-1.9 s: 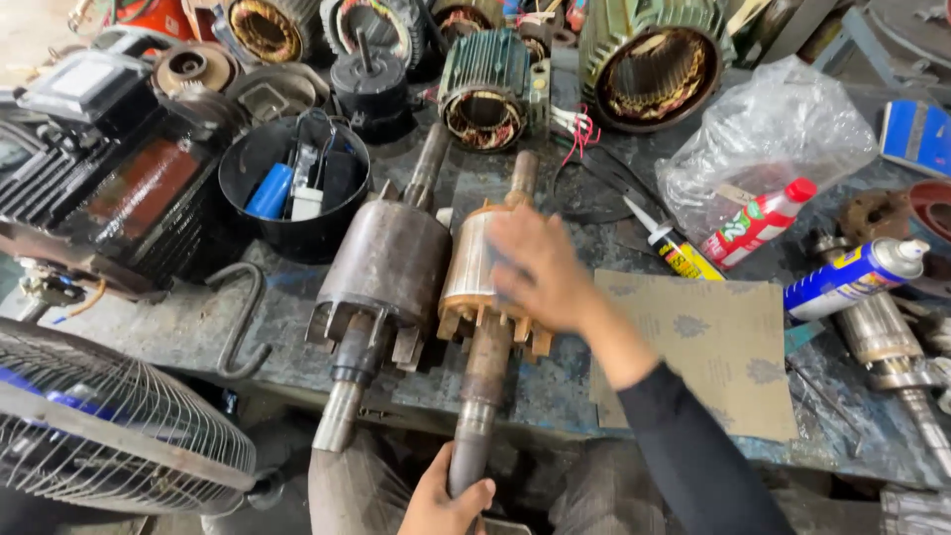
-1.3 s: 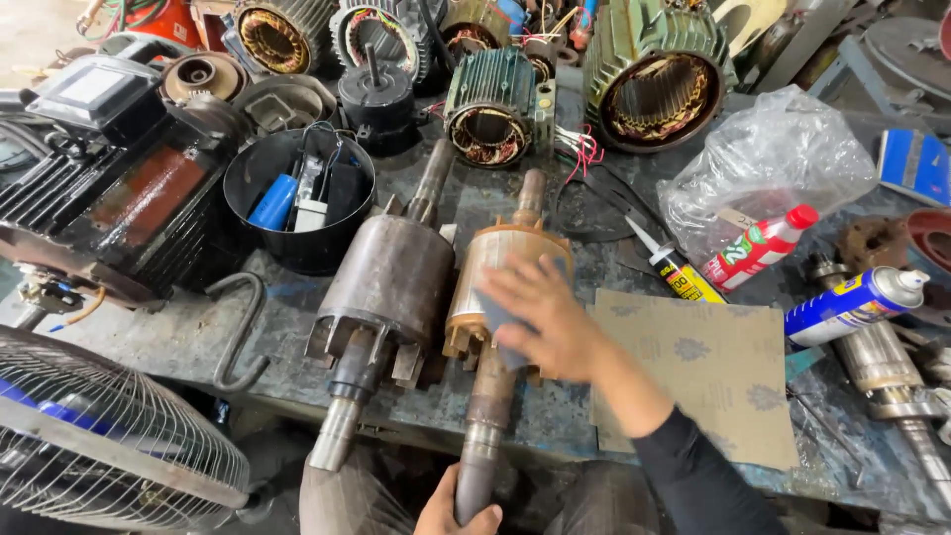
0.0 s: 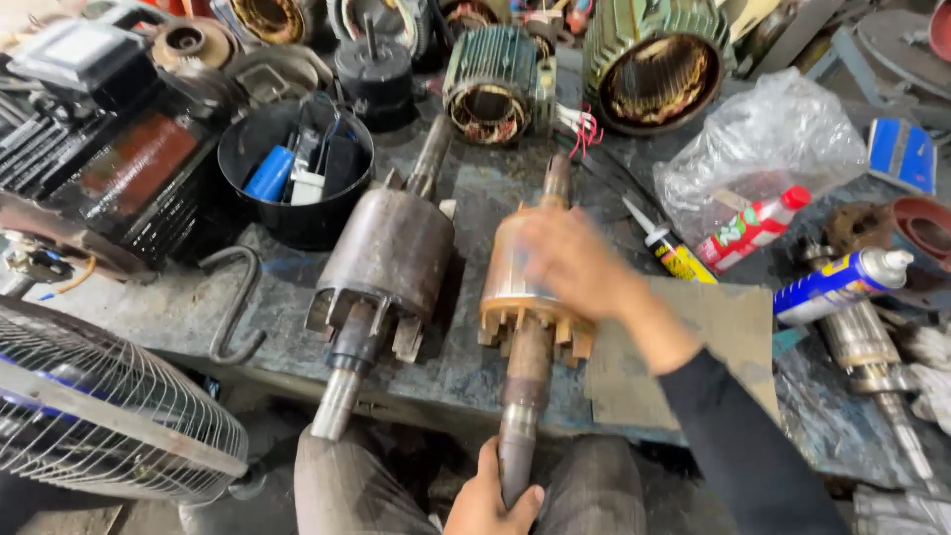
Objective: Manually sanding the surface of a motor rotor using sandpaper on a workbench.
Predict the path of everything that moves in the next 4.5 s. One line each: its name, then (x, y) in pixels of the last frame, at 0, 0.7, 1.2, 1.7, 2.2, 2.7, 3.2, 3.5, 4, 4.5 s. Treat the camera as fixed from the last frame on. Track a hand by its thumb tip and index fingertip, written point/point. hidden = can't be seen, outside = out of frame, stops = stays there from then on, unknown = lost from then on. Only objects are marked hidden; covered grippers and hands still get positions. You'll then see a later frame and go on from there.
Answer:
rusty orange motor rotor: (541, 276) (564, 284) (580, 291) stops
small gray sandpaper piece: (553, 253) (580, 233) (582, 285) (615, 234) (586, 271) (597, 249) (601, 243) (600, 324) (597, 316) (598, 253)
left hand: (542, 479)/(504, 443) (576, 481)/(546, 448) (592, 500)/(550, 449) (595, 495)/(552, 445) (597, 500)/(553, 448) stops
right hand: (525, 259)/(506, 234) (556, 225)/(539, 205) (545, 301)/(521, 295) (578, 223)/(566, 203) (551, 275)/(534, 242) (552, 252)/(559, 213) (554, 240)/(563, 202) (548, 335)/(547, 284) (546, 330)/(541, 281) (552, 248)/(548, 219)

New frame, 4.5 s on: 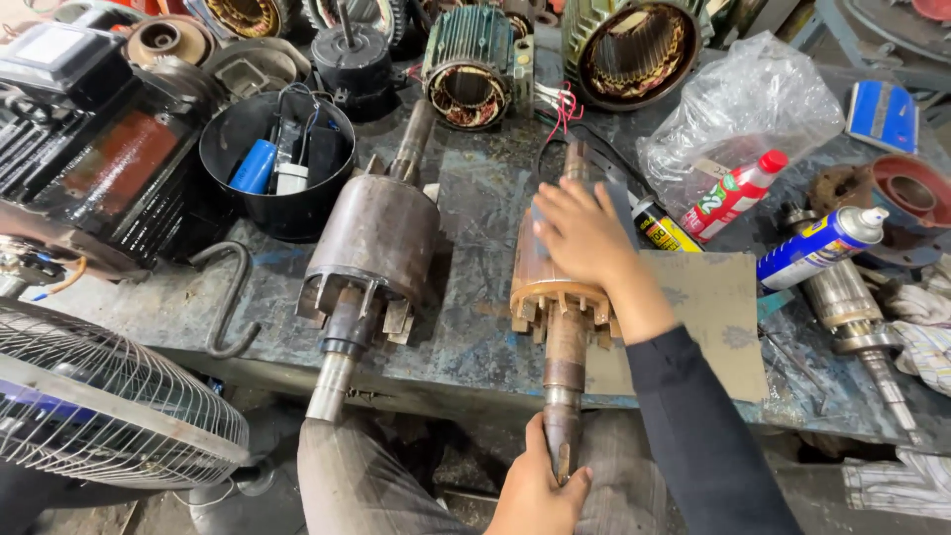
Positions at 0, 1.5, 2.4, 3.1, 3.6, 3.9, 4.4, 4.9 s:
rusty orange motor rotor: (569, 262) (579, 259) (578, 258) (583, 260) (582, 261) (581, 255) (591, 255) (592, 254)
small gray sandpaper piece: (582, 223) (577, 242) (576, 211) (581, 228) (580, 210) (574, 250) (586, 266) (589, 271)
left hand: (590, 464)/(546, 414) (591, 246)/(552, 216) (601, 203)/(557, 180) (610, 235)/(562, 195) (609, 213)/(561, 180) (609, 259)/(555, 219) (629, 290)/(571, 234) (632, 296)/(576, 236)
right hand: (536, 220)/(532, 193) (555, 251)/(566, 205) (560, 210)/(572, 168) (568, 232)/(581, 186) (566, 213)/(577, 168) (558, 261)/(569, 209) (578, 283)/(589, 224) (579, 287)/(592, 229)

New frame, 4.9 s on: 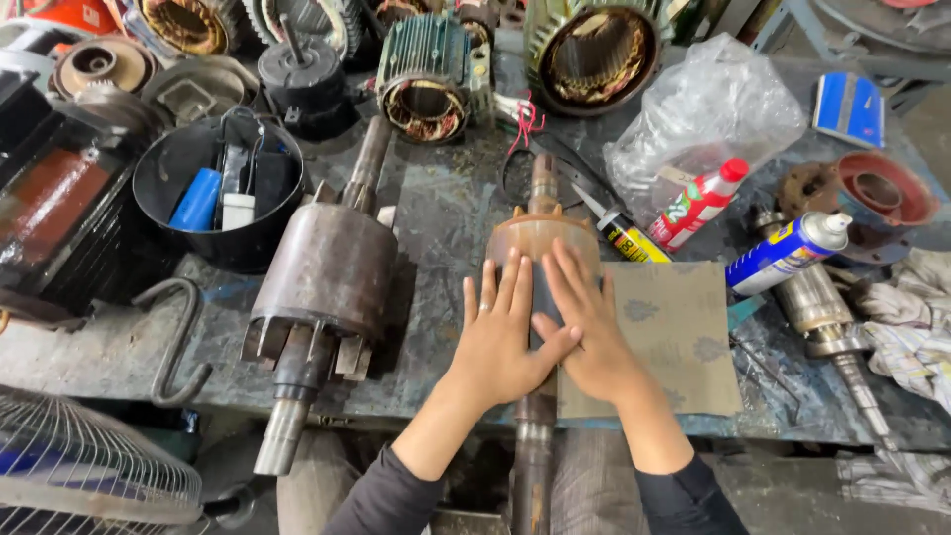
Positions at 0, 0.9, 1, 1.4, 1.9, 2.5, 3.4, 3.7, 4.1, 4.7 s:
small gray sandpaper piece: (541, 300) (531, 255) (530, 301) (540, 240) (544, 241) (536, 249) (539, 229) (538, 301) (549, 233) (556, 232)
left hand: (581, 329)/(527, 263) (558, 265)/(512, 222) (561, 322)/(508, 266) (575, 263)/(525, 215) (587, 260)/(535, 206) (569, 276)/(523, 220) (566, 237)/(524, 194) (572, 328)/(522, 264) (582, 259)/(537, 209) (589, 248)/(545, 199)
right hand: (532, 317)/(543, 255) (515, 257)/(524, 207) (513, 316)/(524, 257) (532, 250)/(541, 200) (544, 244)/(549, 196) (532, 257)/(538, 207) (529, 227)/(539, 184) (529, 313)/(544, 253) (543, 245)/(556, 200) (550, 236)/(560, 194)

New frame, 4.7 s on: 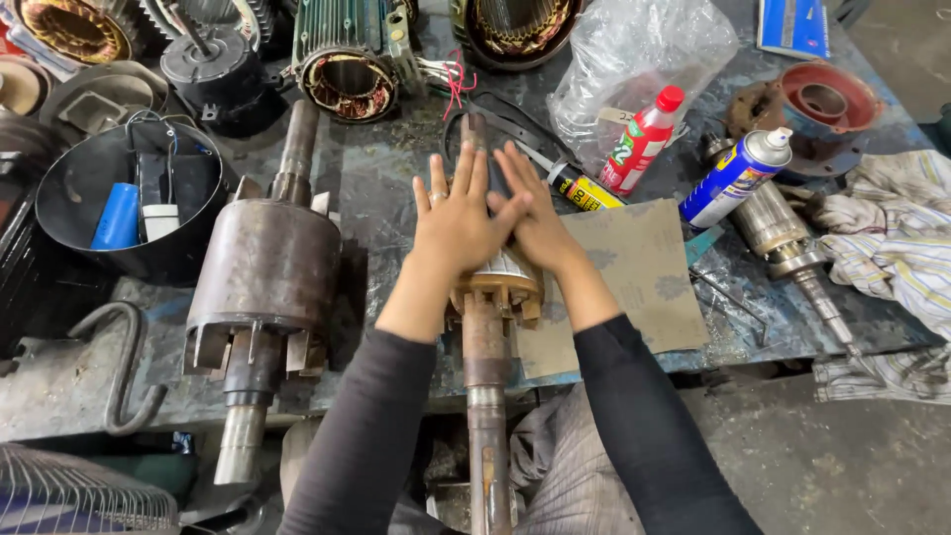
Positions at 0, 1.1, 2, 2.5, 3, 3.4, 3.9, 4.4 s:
rusty orange motor rotor: (481, 245) (458, 245) (455, 245) (451, 246) (434, 248) (419, 248) (397, 246) (392, 245)
small gray sandpaper piece: (495, 190) (486, 202) (482, 225) (477, 208) (462, 203) (445, 236) (424, 223) (423, 210)
left hand: (528, 201)/(480, 157) (496, 308)/(456, 235) (502, 331)/(446, 238) (498, 433)/(506, 376) (480, 426)/(414, 366) (458, 430)/(411, 374) (435, 424)/(411, 376) (429, 424)/(403, 380)
right hand: (487, 195)/(495, 150) (481, 199)/(479, 164) (453, 227)/(464, 180) (455, 212)/(463, 161) (436, 208)/(450, 159) (417, 238)/(429, 186) (396, 223)/(408, 172) (399, 214)/(418, 166)

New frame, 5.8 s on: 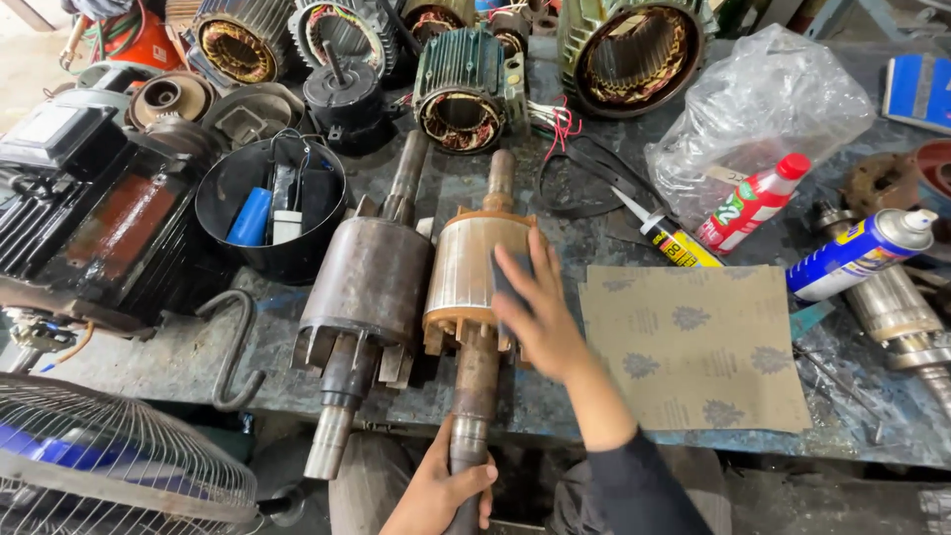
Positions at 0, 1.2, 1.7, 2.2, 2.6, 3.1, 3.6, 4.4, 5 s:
small gray sandpaper piece: (514, 288) (515, 263) (514, 275) (513, 271) (506, 254) (511, 283) (517, 295) (520, 251) (520, 243)
right hand: (498, 295)/(499, 245) (496, 265)/(498, 223) (495, 276)/(498, 235) (498, 275)/(497, 235) (462, 260)/(493, 206) (471, 298)/(492, 229) (490, 315)/(496, 250) (455, 259)/(471, 207) (453, 251)/(471, 204)

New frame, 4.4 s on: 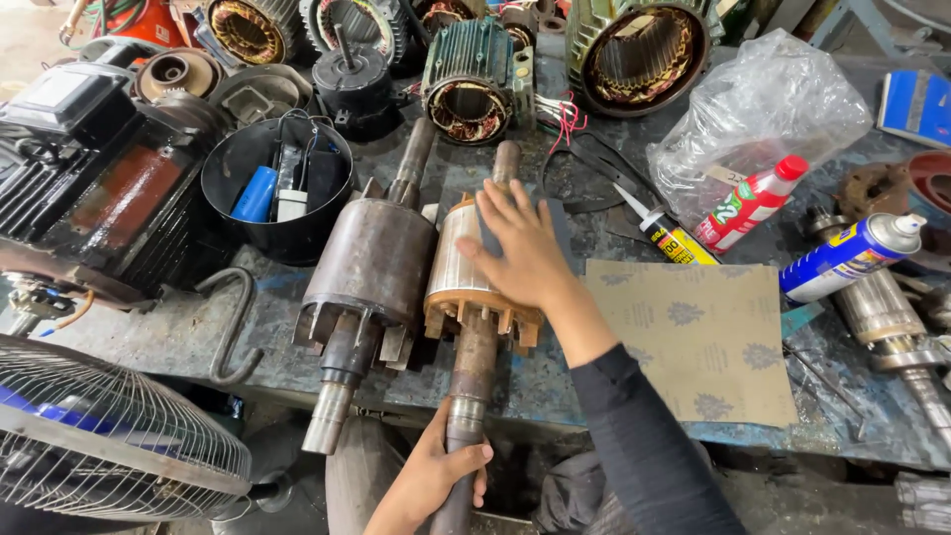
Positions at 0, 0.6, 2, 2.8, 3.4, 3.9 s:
rusty orange motor rotor: (486, 265) (498, 263) (540, 279) (557, 277) (571, 279) (564, 280)
small gray sandpaper piece: (522, 235) (522, 228) (545, 276) (581, 267) (606, 273) (575, 272)
large tan-backed sandpaper sheets: (685, 340) (685, 340) (685, 340) (675, 343) outside outside
left hand: (494, 439)/(482, 397) (509, 440)/(481, 394) (533, 376)/(499, 403) (586, 288)/(563, 234) (619, 293)/(598, 236) (573, 290)/(552, 237)
right hand: (458, 239)/(474, 191) (457, 231)/(475, 188) (527, 263)/(514, 258) (744, 335)/(759, 313) outside (669, 407)/(651, 398)

